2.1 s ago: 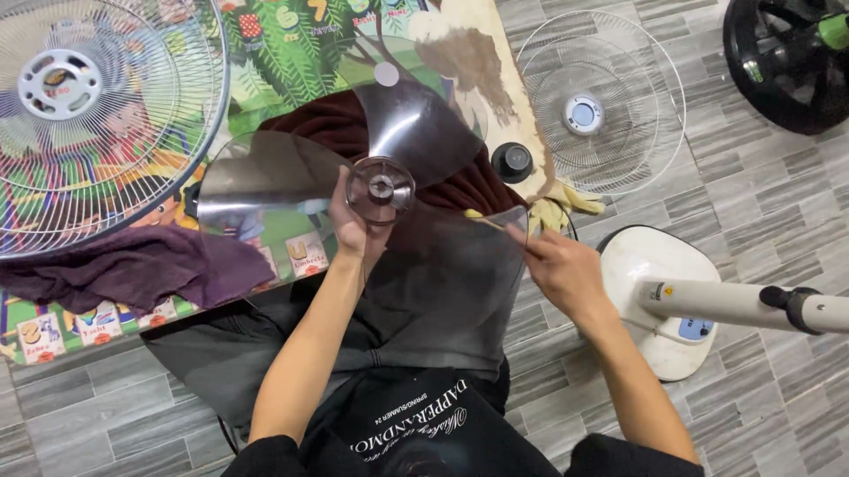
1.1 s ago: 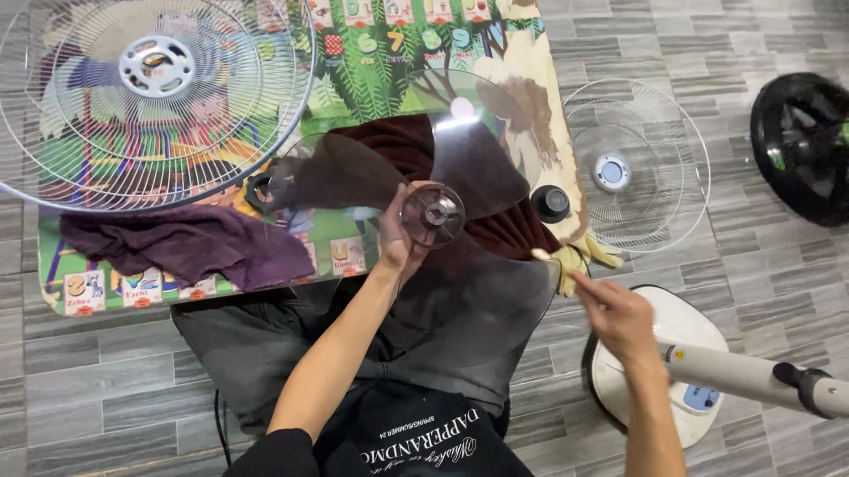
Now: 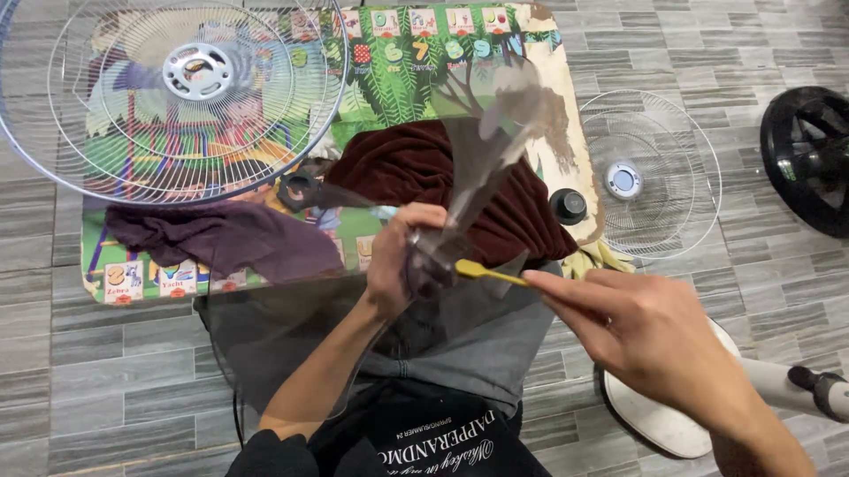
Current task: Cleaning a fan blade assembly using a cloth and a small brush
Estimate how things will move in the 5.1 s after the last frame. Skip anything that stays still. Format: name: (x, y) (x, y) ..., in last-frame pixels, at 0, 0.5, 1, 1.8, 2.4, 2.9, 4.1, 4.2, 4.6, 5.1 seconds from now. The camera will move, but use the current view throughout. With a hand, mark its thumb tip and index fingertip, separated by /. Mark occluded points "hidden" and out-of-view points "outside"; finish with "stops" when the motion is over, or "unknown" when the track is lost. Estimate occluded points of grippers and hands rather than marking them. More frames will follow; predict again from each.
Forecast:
translucent gray fan blade assembly: (432, 261) (438, 255) (432, 247) (405, 239) (414, 251) (418, 256) (425, 262) (421, 262) (414, 259) (418, 268)
yellow and white toothbrush: (517, 281) (476, 270) (474, 290) (494, 299) (454, 308) (456, 307) (466, 320) (455, 319) (473, 317) (458, 328)
left hand: (400, 230)/(445, 226) (419, 226)/(447, 216) (380, 241)/(426, 216) (349, 221)/(391, 202) (348, 245)/(402, 222) (350, 256)/(400, 228) (363, 303)/(401, 254) (359, 308)/(413, 258) (395, 312)/(393, 262) (359, 319)/(389, 265)
right hand: (556, 306)/(534, 279) (520, 300)/(487, 255) (519, 321)/(493, 280) (532, 319)/(510, 290) (481, 320)/(452, 309) (489, 335)/(468, 299) (519, 352)/(475, 305) (501, 354)/(469, 305) (529, 347)/(486, 298) (521, 369)/(472, 313)

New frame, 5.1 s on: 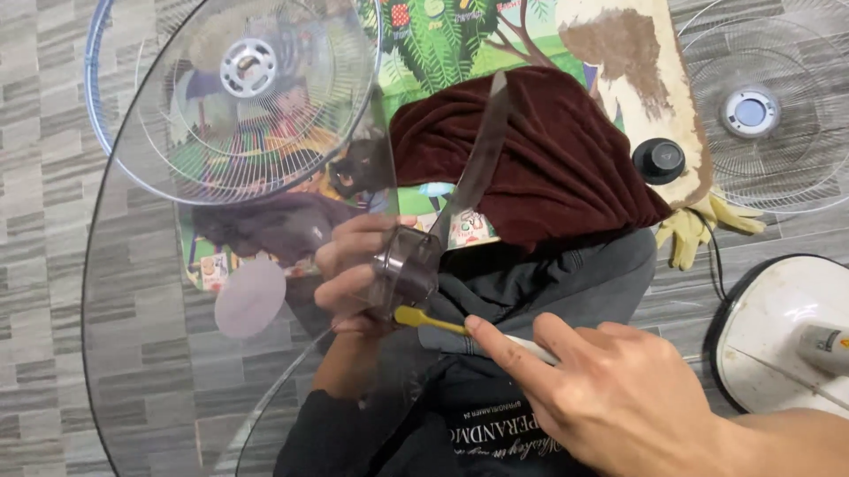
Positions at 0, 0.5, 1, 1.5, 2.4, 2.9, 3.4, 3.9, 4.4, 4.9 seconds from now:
translucent gray fan blade assembly: (406, 272) (388, 267) (401, 280) (387, 282) (391, 269) (365, 280) (344, 270) (346, 256) (371, 262) (341, 257)
yellow and white toothbrush: (464, 330) (460, 328) (454, 343) (451, 333) (436, 327) (416, 336) (440, 320) (456, 310) (432, 287) (556, 275)
left hand: (341, 332)/(371, 272) (321, 318)/(359, 272) (418, 305)/(361, 288) (323, 339)/(346, 283) (338, 324)/(358, 271) (302, 316)/(334, 272) (271, 293)/(311, 252) (278, 273)/(318, 231) (296, 258)/(356, 230) (277, 230)/(320, 210)
right hand: (542, 375)/(476, 316) (527, 363)/(467, 317) (510, 372)/(461, 338) (528, 382)/(461, 330) (513, 378)/(443, 317) (494, 376)/(423, 330) (506, 364)/(446, 323) (507, 355)/(460, 309) (499, 341)/(443, 280) (613, 338)/(575, 277)

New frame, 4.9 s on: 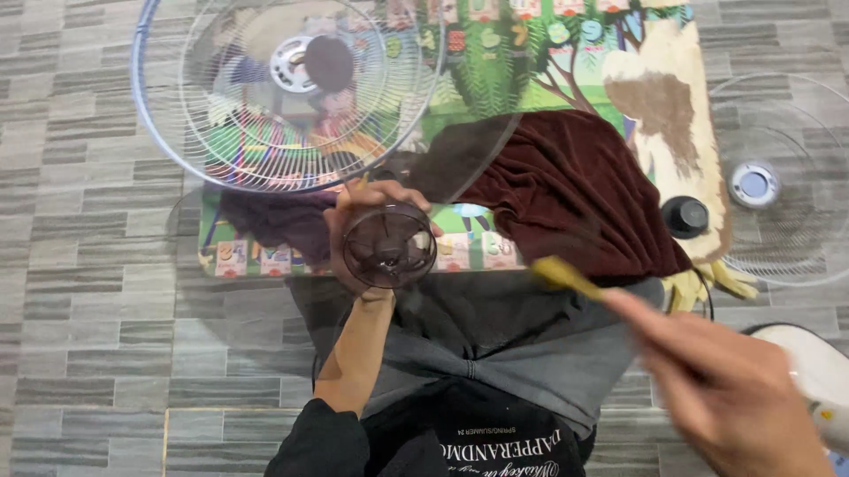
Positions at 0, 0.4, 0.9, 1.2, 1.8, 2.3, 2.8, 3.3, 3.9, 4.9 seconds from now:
translucent gray fan blade assembly: (389, 246) (389, 263) (370, 257) (449, 249) (519, 239) (522, 256) (503, 277) (485, 271) (480, 285) (462, 282)
yellow and white toothbrush: (597, 293) (590, 216) (613, 216) (616, 223) (654, 254) (622, 304) (555, 296) (550, 291) (541, 300) (527, 292)
left hand: (329, 211)/(380, 198) (337, 217)/(384, 212) (312, 216)/(373, 207) (409, 200)/(472, 204) (478, 196)/(525, 202) (492, 216)/(533, 221) (469, 247)/(517, 244) (436, 252)/(485, 245) (413, 285)/(472, 259) (390, 313)/(439, 263)
right hand: (647, 359)/(618, 296) (608, 244)/(598, 215) (633, 243)/(619, 219) (632, 255)/(622, 225) (670, 283)/(656, 256) (657, 337)/(633, 302) (599, 351)/(573, 293) (612, 353)/(569, 279) (593, 360)/(558, 292) (582, 352)/(544, 287)

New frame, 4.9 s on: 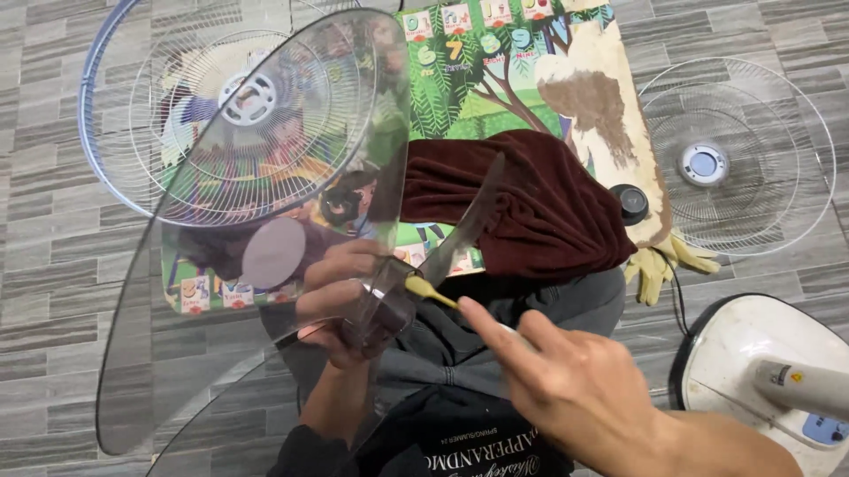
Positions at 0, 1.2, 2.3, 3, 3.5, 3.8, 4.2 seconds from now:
translucent gray fan blade assembly: (382, 305) (379, 301) (362, 310) (371, 317) (370, 325) (372, 324) (351, 297)
yellow and white toothbrush: (458, 306) (461, 306) (493, 314) (443, 307) (476, 322) (453, 317) (487, 309)
left hand: (312, 343)/(358, 289) (306, 340)/(350, 291) (294, 352)/(327, 305) (311, 372)/(362, 314) (306, 367)/(361, 316) (336, 359)/(342, 320) (334, 313)/(337, 260)
right hand: (518, 358)/(468, 299) (525, 345)/(472, 295) (558, 356)/(503, 310) (506, 342)/(448, 292) (546, 362)/(485, 318) (520, 359)/(459, 314) (552, 344)/(496, 305)

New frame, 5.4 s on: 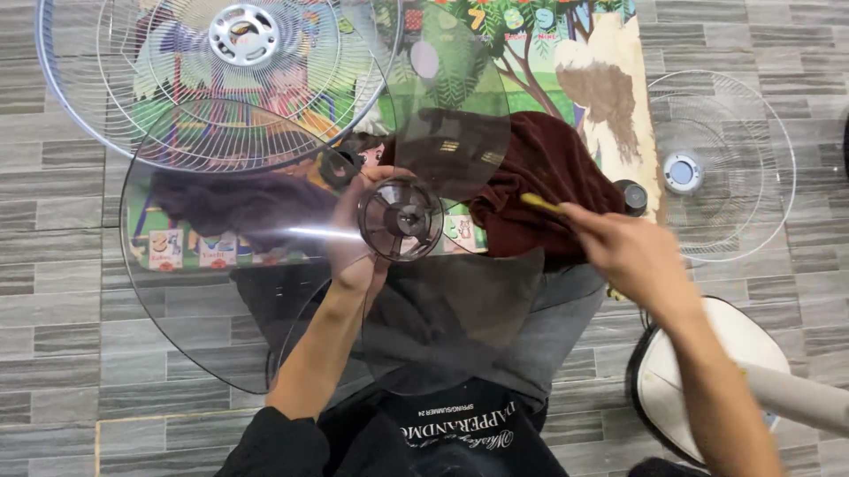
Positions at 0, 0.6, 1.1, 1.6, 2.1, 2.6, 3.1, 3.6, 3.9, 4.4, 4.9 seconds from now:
translucent gray fan blade assembly: (399, 219) (324, 268) (277, 293) (274, 299) (292, 285) (319, 284) (314, 275) (302, 260) (304, 263) (300, 271) (301, 270)
yellow and white toothbrush: (560, 209) (557, 212) (526, 183) (482, 122) (428, 47) (406, 280) (384, 270) (385, 275) (366, 277) (368, 286) (379, 270)
maroon cloth: (520, 183) (520, 183) (520, 183) (509, 185) (486, 167) stops
left hand: (360, 183)/(401, 177) (282, 231)/(319, 220) (220, 277)/(268, 244) (219, 285)/(251, 260) (262, 279)/(271, 251) (273, 257)/(322, 240) (268, 248)/(311, 234) (265, 244)/(295, 219) (265, 248)/(294, 220) (255, 268)/(291, 232) (247, 262)/(288, 236)
right hand: (580, 227)/(567, 206) (580, 228)/(565, 213) (530, 203)/(541, 203) (476, 122)/(473, 114) (431, 75)/(441, 67) (447, 276)/(401, 270) (430, 281)/(389, 253) (436, 273)/(377, 255) (405, 261)/(362, 253) (399, 293)/(385, 284) (410, 284)/(386, 261)

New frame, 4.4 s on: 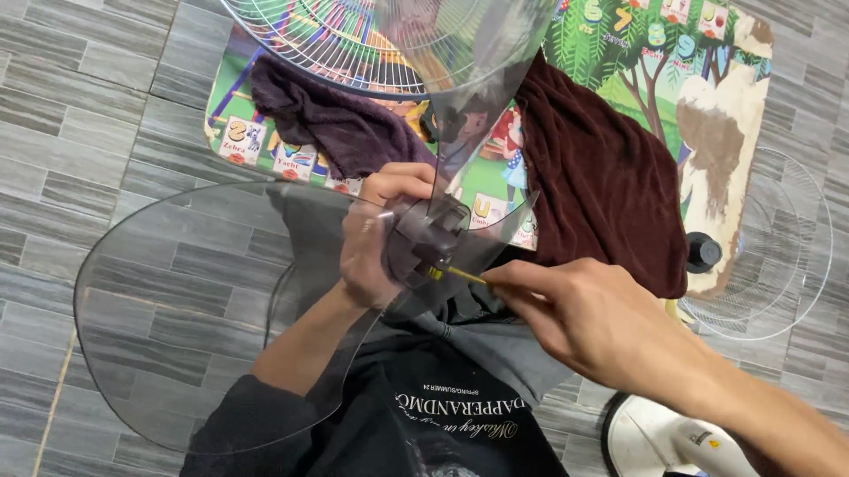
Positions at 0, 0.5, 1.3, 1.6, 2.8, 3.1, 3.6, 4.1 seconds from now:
translucent gray fan blade assembly: (426, 241) (429, 241) (417, 243) (413, 237) (435, 228) (414, 214) (407, 222) (415, 241)
yellow and white toothbrush: (478, 280) (501, 271) (482, 299) (524, 303) (489, 282) (501, 269) (524, 300) (481, 309)
left hand: (382, 219)/(427, 191) (377, 208)/(426, 195) (342, 222)/(408, 206) (346, 211)/(405, 195) (396, 205)/(429, 182) (360, 191)/(401, 162) (356, 176)/(408, 161) (332, 222)/(395, 198)
right hand: (516, 305)/(496, 285) (532, 301)/(515, 265) (525, 337)/(496, 278) (580, 330)/(539, 281) (513, 298)/(495, 293) (525, 281)/(507, 283) (589, 320)/(543, 275) (511, 333)/(499, 292)

